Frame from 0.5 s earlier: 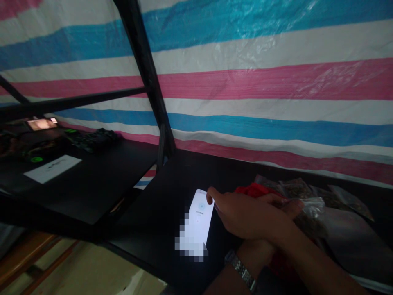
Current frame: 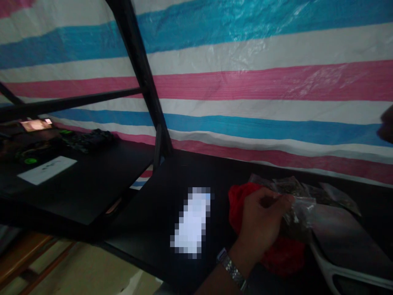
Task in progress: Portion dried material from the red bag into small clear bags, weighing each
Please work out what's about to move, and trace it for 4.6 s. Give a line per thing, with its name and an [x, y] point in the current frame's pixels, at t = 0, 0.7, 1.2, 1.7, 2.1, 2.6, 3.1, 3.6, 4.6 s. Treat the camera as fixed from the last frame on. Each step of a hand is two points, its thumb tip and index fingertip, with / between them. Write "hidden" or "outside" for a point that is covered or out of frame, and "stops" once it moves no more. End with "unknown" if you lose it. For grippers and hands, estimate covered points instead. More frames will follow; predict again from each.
small clear zip bag of dried material: [300, 216] [287, 213] [302, 228] [339, 230] [339, 230] [339, 230] [339, 230] [349, 235] [338, 261]
left hand: [293, 197]/[286, 204] [297, 194]/[293, 200] [314, 215]/[311, 217] [316, 238]/[321, 243] [315, 239]/[318, 246] [313, 251]/[317, 259] [305, 246]/[312, 240] [341, 271]/[357, 278] [338, 267]/[337, 284]
right hand: [335, 189]/[289, 185] [299, 196]/[289, 199] [336, 218]/[320, 214] [363, 212]/[354, 215] [376, 205]/[353, 202] [371, 215]/[350, 210] [360, 216]/[342, 204] [366, 217]/[349, 205] [351, 264]/[362, 257]

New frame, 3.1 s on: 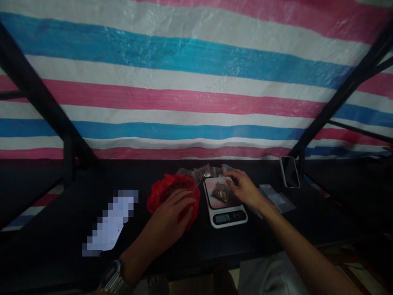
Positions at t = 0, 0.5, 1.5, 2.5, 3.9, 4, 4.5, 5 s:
small clear zip bag of dried material: [220, 191] [218, 192] [198, 206] [185, 199] [176, 214] [170, 215] [143, 210] [142, 210]
left hand: [190, 206]/[198, 202] [200, 211]/[208, 212] [195, 209]/[192, 218] [176, 203]/[179, 203] [179, 206]/[174, 208] [175, 209]/[167, 208] [150, 202]/[150, 199] unknown
right hand: [228, 180]/[222, 176] [221, 179]/[219, 175] [193, 203]/[204, 199] [177, 188]/[181, 186] [176, 195]/[167, 186] [178, 192]/[169, 187] [165, 201]/[154, 199] [176, 199]/[166, 194]

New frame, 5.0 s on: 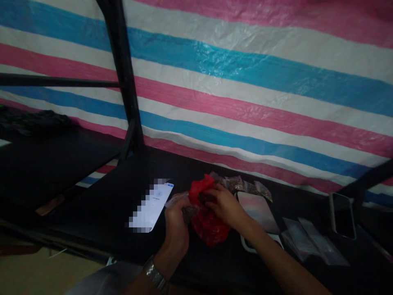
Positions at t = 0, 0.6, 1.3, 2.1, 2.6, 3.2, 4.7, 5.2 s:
small clear zip bag of dried material: [184, 203] [184, 203] [194, 199] [198, 206] [199, 209] [202, 192] [207, 195] [196, 199]
right hand: [209, 203]/[200, 194] [207, 208]/[202, 201] [214, 226]/[206, 215] [211, 218]/[197, 207] [220, 198]/[217, 198] [217, 200]/[216, 193] [214, 201]/[208, 191] [218, 200]/[216, 197]

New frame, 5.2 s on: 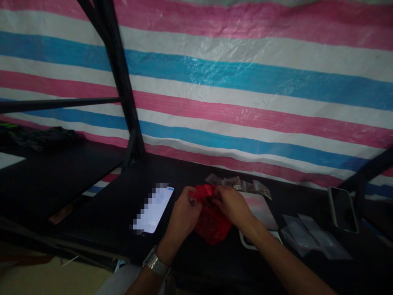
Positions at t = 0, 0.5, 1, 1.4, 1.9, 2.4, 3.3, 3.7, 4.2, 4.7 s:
small clear zip bag of dried material: [196, 201] [197, 200] [206, 198] [208, 194] [213, 205] [255, 209] [255, 209] [255, 208] [227, 205] [223, 218]
left hand: [197, 203]/[198, 192] [201, 200]/[198, 190] [214, 205]/[208, 184] [208, 198]/[201, 179] [228, 211]/[209, 176] [223, 211]/[228, 202] [227, 221]/[235, 222] [231, 222]/[239, 227] [226, 206]/[222, 204] unknown
right hand: [216, 201]/[214, 198] [209, 203]/[210, 205] [209, 199]/[209, 194] [215, 193]/[215, 195] [224, 198]/[221, 201] [263, 188]/[259, 192] [260, 192]/[254, 193] [256, 193]/[253, 195] [225, 195]/[221, 197] [215, 201]/[211, 207]

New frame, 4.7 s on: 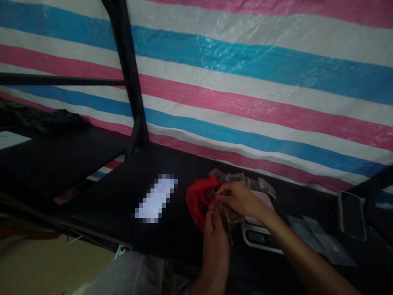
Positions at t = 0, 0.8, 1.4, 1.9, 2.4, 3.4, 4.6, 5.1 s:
small clear zip bag of dried material: [226, 213] [220, 207] [231, 193] [234, 199] [233, 206] [240, 209] [276, 206] [276, 206]
right hand: [219, 196]/[215, 201] [214, 192]/[212, 198] [238, 190]/[238, 183] [242, 190]/[245, 185] [239, 194]/[240, 183] [238, 198]/[241, 188] [282, 181]/[276, 182] [274, 184]/[267, 186]

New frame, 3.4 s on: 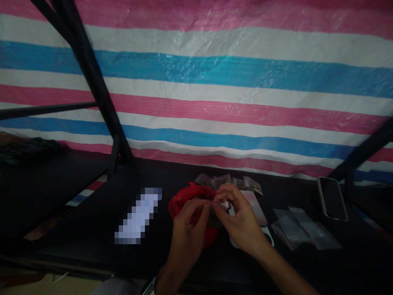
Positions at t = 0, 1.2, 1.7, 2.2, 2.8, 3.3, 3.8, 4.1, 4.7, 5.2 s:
small clear zip bag of dried material: [214, 215] [249, 205] [249, 205] [249, 206] [207, 209] [199, 212] [181, 218] [187, 213] [184, 210] [205, 203]
left hand: [209, 205]/[212, 206] [205, 209]/[212, 212] [208, 212]/[216, 214] [210, 214]/[218, 217] [218, 209]/[219, 217] [208, 206]/[209, 221] [189, 200]/[192, 210] [188, 211]/[191, 210] [199, 209]/[193, 199] [206, 209]/[209, 200]
right hand: [213, 203]/[215, 193] [262, 178]/[258, 180] [256, 182]/[251, 185] [248, 192]/[246, 193] [215, 209]/[213, 202] [212, 207]/[219, 198] [197, 210]/[192, 202] [195, 199]/[193, 197] [205, 208]/[201, 197] [222, 200]/[221, 198]

